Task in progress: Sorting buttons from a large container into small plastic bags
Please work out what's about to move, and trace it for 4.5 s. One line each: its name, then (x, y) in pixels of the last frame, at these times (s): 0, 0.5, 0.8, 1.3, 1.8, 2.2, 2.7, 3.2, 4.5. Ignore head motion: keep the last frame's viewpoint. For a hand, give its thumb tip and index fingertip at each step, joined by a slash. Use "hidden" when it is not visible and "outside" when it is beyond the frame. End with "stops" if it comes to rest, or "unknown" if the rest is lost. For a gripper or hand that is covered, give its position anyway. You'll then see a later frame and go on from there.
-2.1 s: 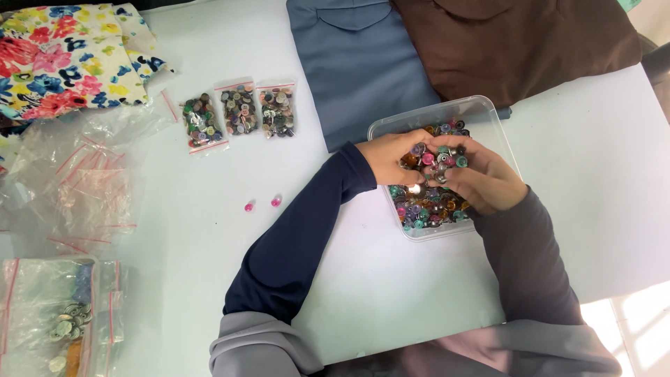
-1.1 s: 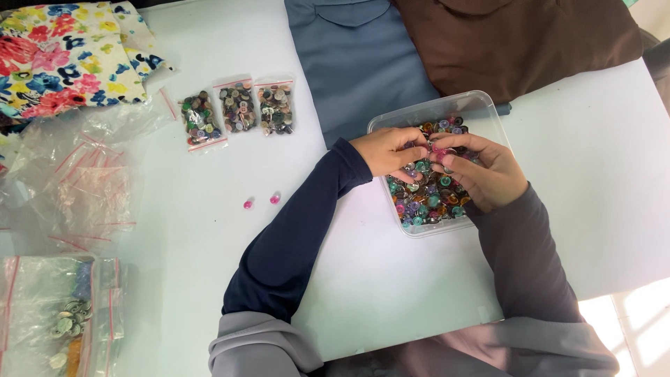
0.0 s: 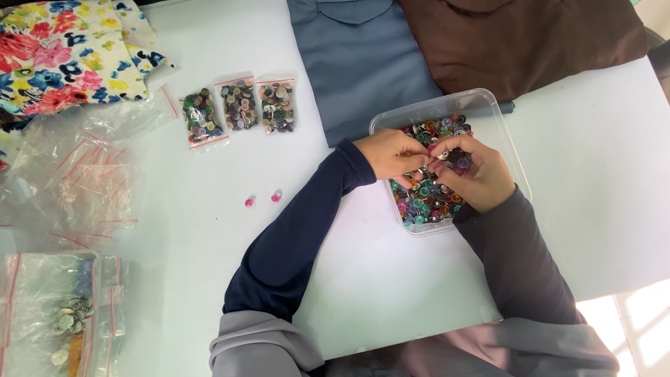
pink button: hidden hidden (438, 153) (373, 164) (303, 220) (304, 214) (304, 208) (305, 202) (305, 202)
pink button: hidden hidden hidden (455, 149) (322, 226) (337, 203) (341, 196) hidden hidden
left hand: (424, 162)/(430, 168) (427, 165)/(434, 171) (434, 163)/(435, 177) (372, 171)/(380, 159) (305, 225)/(305, 213) (308, 209)/(306, 205) (307, 208)/(305, 201) (315, 224)/(310, 220) (409, 179)/(403, 179)
right hand: (435, 170)/(435, 152) (435, 162)/(442, 153) (439, 157)/(444, 153) (451, 151)/(452, 142) (326, 237)/(320, 231) (334, 206)/(334, 198) (337, 199)/(334, 192) (333, 212)/(329, 203) (429, 190)/(421, 179)

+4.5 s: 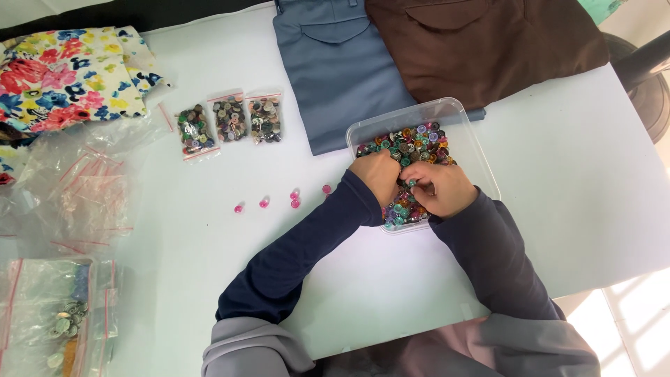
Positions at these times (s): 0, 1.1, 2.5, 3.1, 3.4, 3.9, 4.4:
pink button: hidden (312, 180) (243, 220) (249, 217) stops
pink button: hidden (399, 171) (260, 230) hidden hidden hidden (275, 208)
left hand: (392, 179)/(386, 180) (316, 185)/(312, 172) (251, 230)/(247, 200) (256, 219)/(257, 206) (254, 220)/(253, 203) (301, 230)/(299, 213) (402, 199)/(397, 185)
right hand: (411, 189)/(402, 178) (399, 178)/(394, 166) (251, 241)/(240, 217) (268, 215)/(263, 210) (266, 217)/(262, 209) (327, 229)/(321, 219) (425, 210)/(421, 167)

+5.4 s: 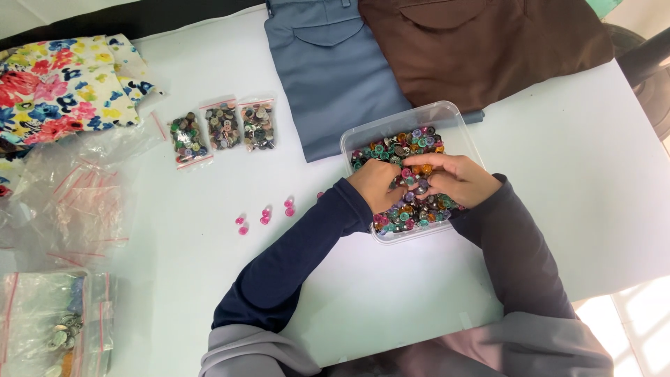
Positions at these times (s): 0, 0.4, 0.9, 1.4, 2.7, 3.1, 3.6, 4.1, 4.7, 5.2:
small clear zip bag: hidden hidden hidden hidden hidden hidden (128, 201) (128, 201) (126, 211) (137, 238)
left hand: (402, 187)/(396, 183) (405, 188)/(406, 180) (415, 186)/(417, 166) (404, 173)/(411, 141) (210, 249)/(207, 240) (211, 251)/(207, 242) (140, 244)/(137, 235) (141, 238)/(122, 222) (150, 236)/(117, 218) (113, 263)/(58, 264)
right hand: (434, 180)/(408, 164) (418, 186)/(408, 171) (424, 174)/(411, 164) (423, 169)/(427, 141) (245, 282)/(243, 281) (201, 253)/(202, 250) (190, 249)/(173, 248) (145, 247)/(111, 230) (152, 242)/(122, 222) (140, 293)/(122, 272)

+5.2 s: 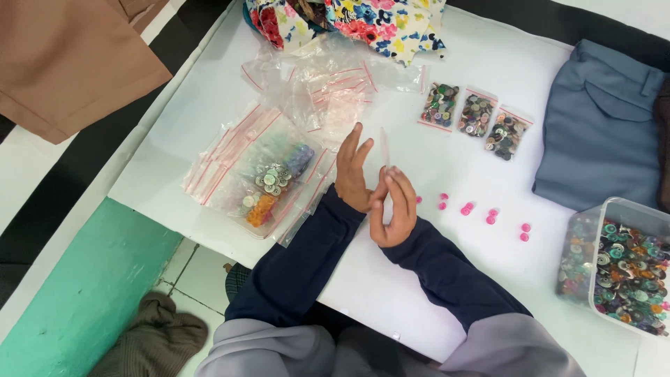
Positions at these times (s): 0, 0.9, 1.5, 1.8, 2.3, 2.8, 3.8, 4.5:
small clear zip bag: (383, 155) (429, 208) (429, 197) (424, 200) (419, 210) (420, 211) (421, 222) (415, 227)
left hand: (383, 164)/(370, 139) (444, 183)/(453, 181) (423, 185)/(426, 175) (412, 157)/(442, 181) (427, 168)/(448, 202) (430, 181)/(449, 207) (445, 193)/(449, 215) (444, 207)/(442, 231)
right hand: (380, 200)/(388, 176) (411, 247)/(405, 222) (450, 222)/(470, 198) (456, 208)/(473, 196) (451, 205)/(458, 196) (452, 203)/(455, 196) (450, 209)/(450, 209) (448, 217)/(448, 217)

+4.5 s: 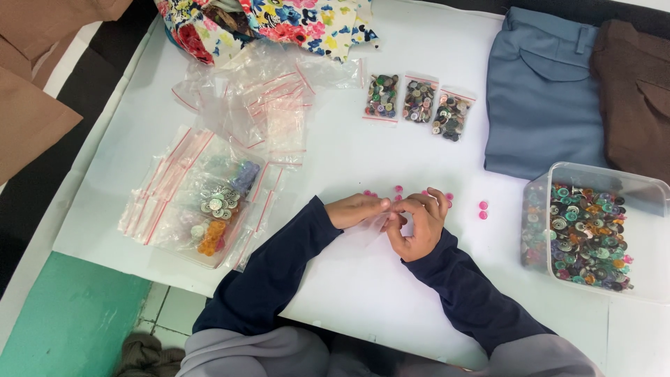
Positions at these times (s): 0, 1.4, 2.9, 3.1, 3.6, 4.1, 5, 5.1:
small clear zip bag: (371, 224) (343, 179) (372, 217) (373, 217) (357, 180) (374, 203) (372, 197) (375, 197)
pink button: (449, 196) (449, 196) (449, 196) (449, 196) (449, 196) (449, 196) (423, 192) (420, 191)
pink button: (374, 196) (345, 217) hidden (361, 233) (354, 204) (361, 222) hidden hidden
left hand: (389, 201)/(394, 225) (339, 154)/(369, 153) (387, 213)/(405, 199) (382, 206)/(404, 202) (346, 154)/(374, 149) (383, 188)/(399, 188) (371, 170)/(394, 172) (375, 173)/(394, 173)
right hand: (396, 211)/(394, 211) (362, 229)/(345, 217) (401, 207)/(397, 201) (403, 202)/(394, 198) (396, 204)/(388, 196) (421, 193)/(422, 181) (417, 202)/(414, 198) (419, 196)/(416, 191)

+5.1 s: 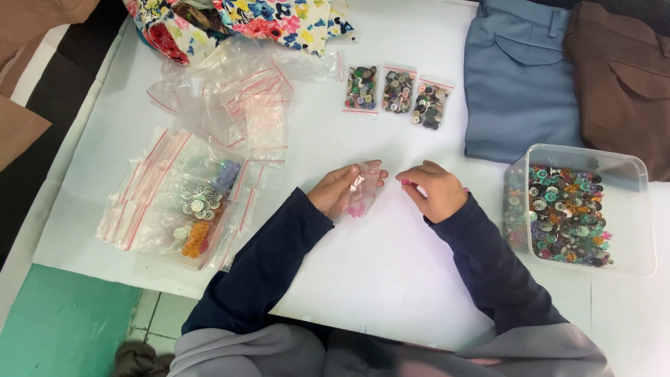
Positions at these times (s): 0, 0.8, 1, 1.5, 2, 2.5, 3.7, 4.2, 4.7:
small clear zip bag: (360, 191) (385, 172) (385, 175) (403, 203) (392, 192) (397, 201) (403, 165) (402, 164) (408, 162)
pink button: (461, 191) (431, 186) (422, 186) hidden hidden hidden hidden hidden hidden
left hand: (358, 167)/(378, 165) (374, 143)/(397, 141) (378, 145)/(403, 146) (402, 183)/(419, 187) (390, 167)/(413, 172) (397, 173)/(412, 184) (398, 187)/(398, 179) (390, 176)/(390, 174) (393, 178)/(392, 166)
right hand: (403, 187)/(400, 182) (425, 195)/(429, 182) (422, 190)/(422, 186) (429, 180)/(422, 165) (440, 191)/(441, 189) (417, 178)/(409, 169) (409, 175)/(405, 174) (415, 173)/(408, 170) (419, 170)/(414, 167)

